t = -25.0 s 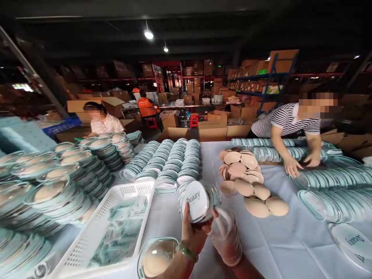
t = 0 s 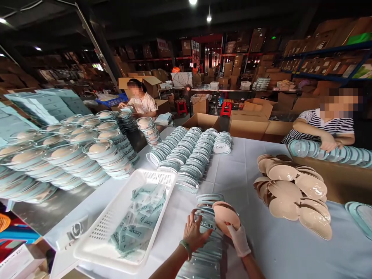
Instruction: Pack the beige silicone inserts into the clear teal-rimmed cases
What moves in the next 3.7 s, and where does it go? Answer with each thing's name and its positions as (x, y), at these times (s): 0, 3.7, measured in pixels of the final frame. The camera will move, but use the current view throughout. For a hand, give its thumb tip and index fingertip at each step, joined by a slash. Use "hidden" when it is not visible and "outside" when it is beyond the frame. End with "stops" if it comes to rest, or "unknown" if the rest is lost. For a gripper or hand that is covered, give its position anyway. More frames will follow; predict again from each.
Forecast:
left hand: (208, 229)/(204, 217) (192, 262)/(189, 232)

